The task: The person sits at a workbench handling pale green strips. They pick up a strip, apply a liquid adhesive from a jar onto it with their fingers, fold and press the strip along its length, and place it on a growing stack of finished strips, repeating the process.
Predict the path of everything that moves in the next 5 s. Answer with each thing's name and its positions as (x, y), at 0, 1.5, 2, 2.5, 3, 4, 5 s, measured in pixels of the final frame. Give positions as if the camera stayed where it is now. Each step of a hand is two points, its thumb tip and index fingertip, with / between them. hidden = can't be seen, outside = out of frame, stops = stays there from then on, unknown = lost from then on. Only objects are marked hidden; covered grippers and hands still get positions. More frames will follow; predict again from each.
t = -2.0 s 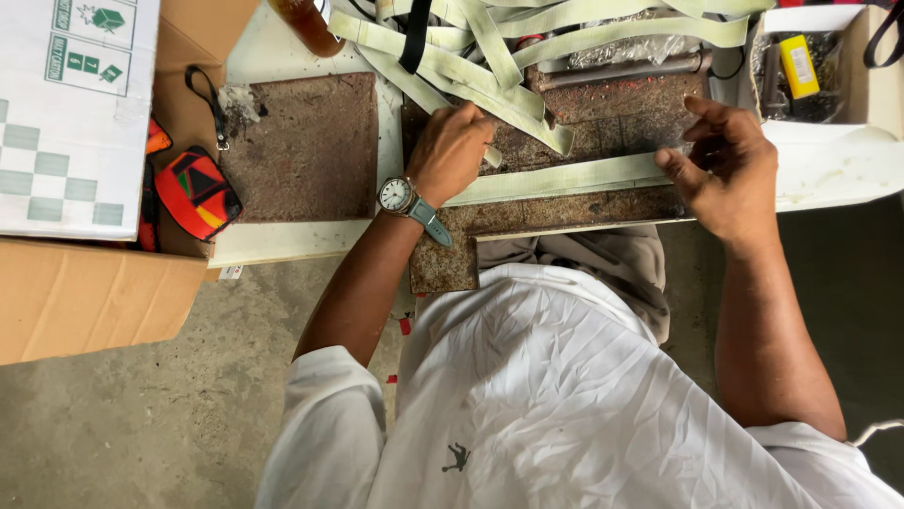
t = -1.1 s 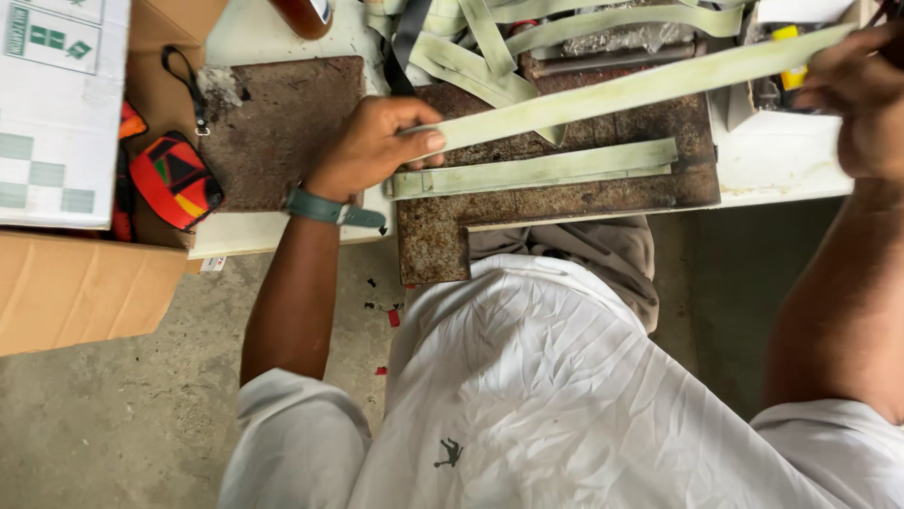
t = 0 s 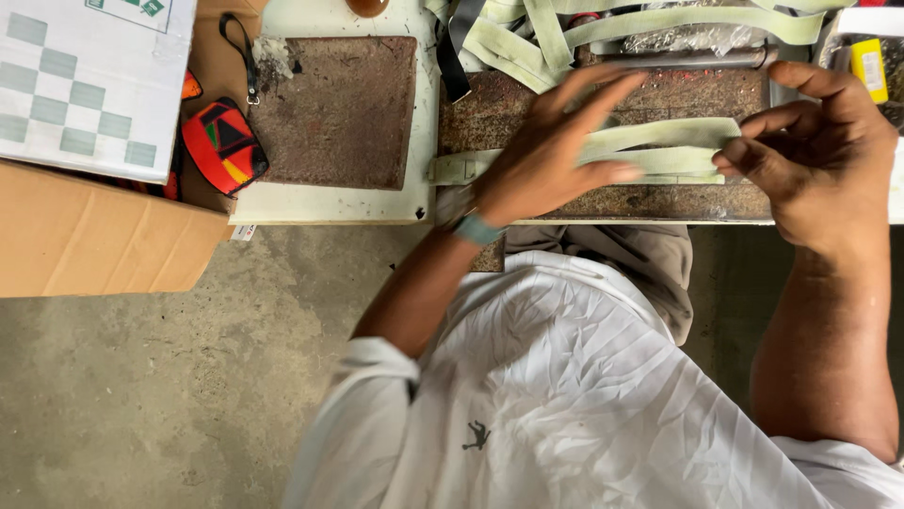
pale green strip: (621, 139) (604, 174) (619, 158) stops
pale green strip: hidden hidden hidden hidden (444, 3) outside outside
left hand: (638, 168)/(639, 78) (436, 164)/(444, 164) (367, 183)/(373, 192) (572, 210)/(589, 174) (408, 6)/(404, 3) outside outside
right hand: (743, 146)/(784, 94) (722, 190)/(729, 141) (755, 149)/(748, 120) (759, 162)/(875, 66) (701, 121)/(817, 27) outside outside

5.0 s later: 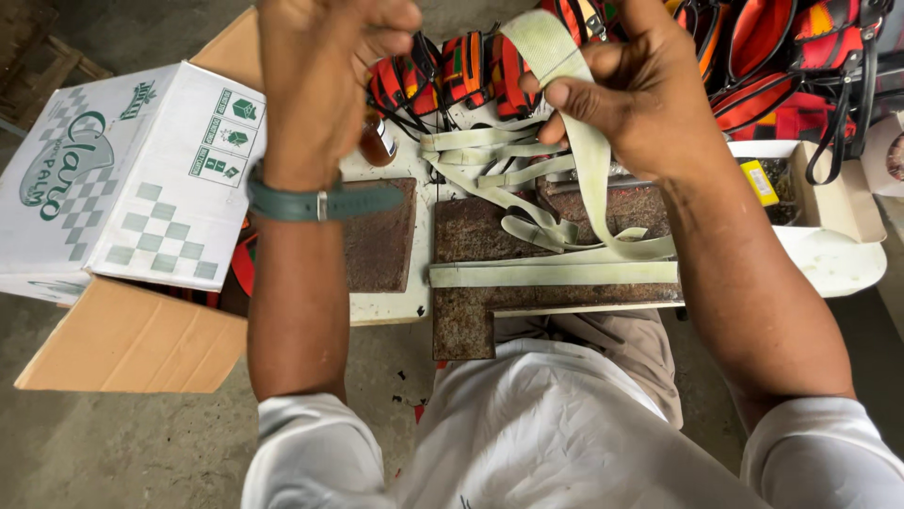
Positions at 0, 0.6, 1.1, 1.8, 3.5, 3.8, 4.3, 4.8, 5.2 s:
pale green strip: (586, 134) (555, 135) (640, 186) (554, 281) (573, 261) (573, 261) hidden hidden hidden
pale green strip: hidden hidden hidden hidden (675, 186) (568, 222) (557, 269) stops
left hand: outside (540, 150)/(533, 145) (498, 295)/(486, 216) (441, 281)/(437, 274) (665, 128)/(665, 132) (456, 222)/(454, 211) (437, 291)/(434, 285) (409, 261)/(402, 253) (542, 157)/(543, 143)
right hand: (550, 83)/outside (543, 148)/(588, 16) (635, 221)/(663, 99) (660, 280)/(660, 221) (658, 156)/(633, 134) (655, 259)/(618, 190) (673, 229)/(675, 177) (646, 232)/(643, 201) (632, 222)/(667, 161)

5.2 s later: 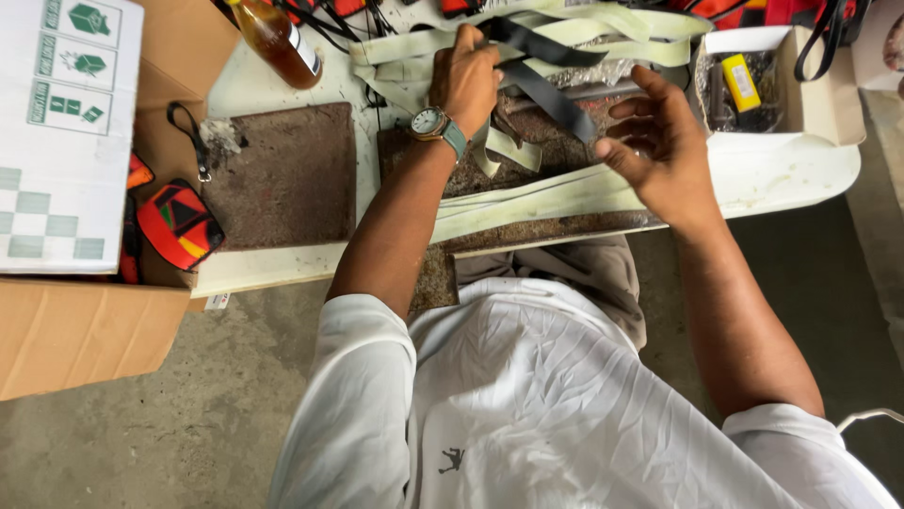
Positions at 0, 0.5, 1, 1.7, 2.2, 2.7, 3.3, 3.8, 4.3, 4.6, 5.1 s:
pale green strip: (530, 82) (570, 102) (504, 208) (496, 214) (518, 206) (518, 206) (518, 206) (518, 206) (518, 206) hidden hidden
pale green strip: hidden hidden hidden hidden hidden (575, 14) outside outside (546, 15) (523, 196) (522, 211)
left hand: (497, 68)/(497, 50) (528, 93)/(520, 94) (392, 242)/(400, 230) (366, 232)/(376, 224) (414, 167)/(405, 144) (547, 41)/(546, 0) outside (540, 55)/outside (485, 54)/(486, 61) (386, 221)/(393, 215) (409, 234)/(406, 233)
right hand: (597, 145)/(637, 69) (637, 100)/(634, 38) (623, 167)/(611, 119) (604, 177)/(603, 138) (590, 76)/(591, 10) (588, 57)/outside outside unknown

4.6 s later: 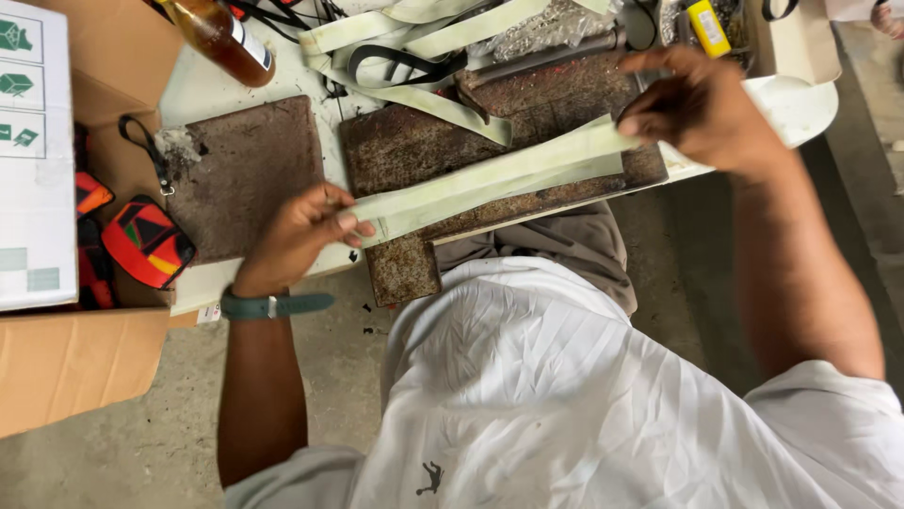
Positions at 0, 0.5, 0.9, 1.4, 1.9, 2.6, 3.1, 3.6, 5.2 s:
pale green strip: (487, 174) (494, 189) (476, 198) (478, 199) (478, 199) (478, 199) (478, 199) (478, 199) hidden
pale green strip: (431, 105) (431, 105) (431, 105) (431, 105) (460, 107) hidden outside (565, 39) (481, 201)
left hand: (356, 215)/(364, 208) (384, 225)/(383, 225) (383, 231)/(371, 224) (407, 156)/(401, 143) (455, 116)/(459, 106) (492, 48)/(471, 24) outside (397, 127)/(402, 117) unknown
right hand: (632, 123)/(626, 66) (626, 138)/(629, 94) (590, 167)/(588, 125) (567, 170)/(570, 129) (569, 151)/(580, 106) (641, 41)/outside (628, 3)/outside (750, 9)/outside (469, 84)/(453, 15)

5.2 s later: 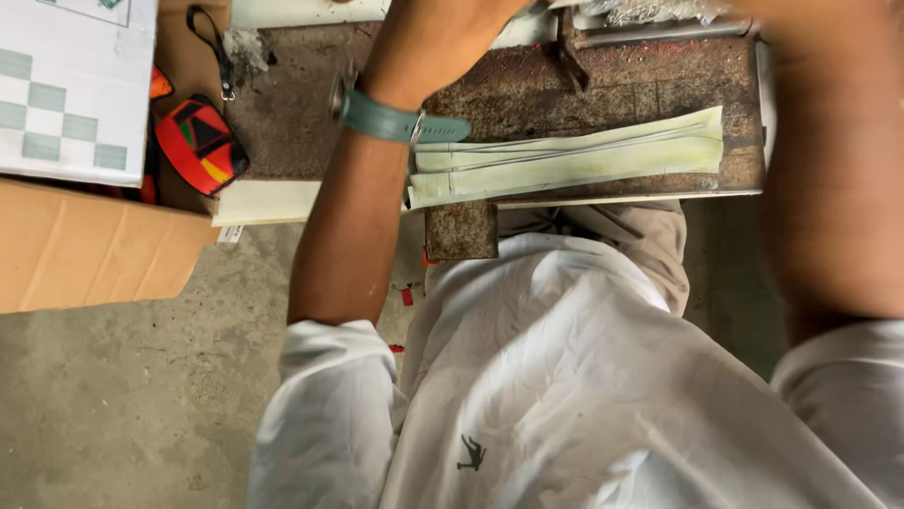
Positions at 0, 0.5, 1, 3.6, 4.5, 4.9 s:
right hand: (592, 36)/outside (711, 133)/(752, 91) (723, 147)/(760, 89) outside outside (857, 7)/(868, 9)

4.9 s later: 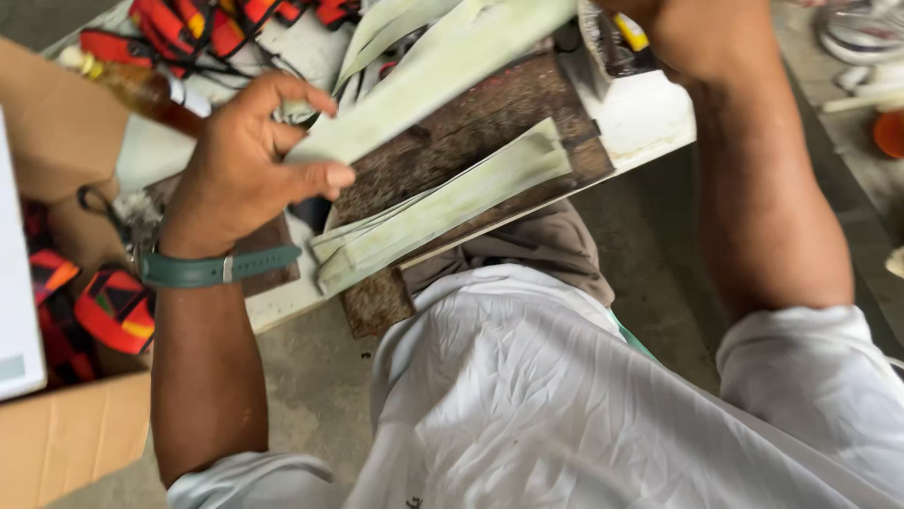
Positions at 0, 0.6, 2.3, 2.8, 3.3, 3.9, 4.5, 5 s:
pale green strip: (438, 71) (445, 205) (439, 214) (439, 214) (439, 214) (439, 214) hidden hidden
pale green strip: hidden hidden hidden hidden (494, 65) (434, 181) (455, 204) (442, 205)
left hand: (341, 173)/(326, 121) (351, 257)/(345, 248) (339, 255)/(347, 250) (355, 243)/(337, 214) (355, 185)/(338, 120) (295, 245)/(293, 233) (344, 254)/(337, 250) (312, 277)/(287, 254)
right hand: (604, 8)/(615, 6) (557, 143)/(573, 97) unknown

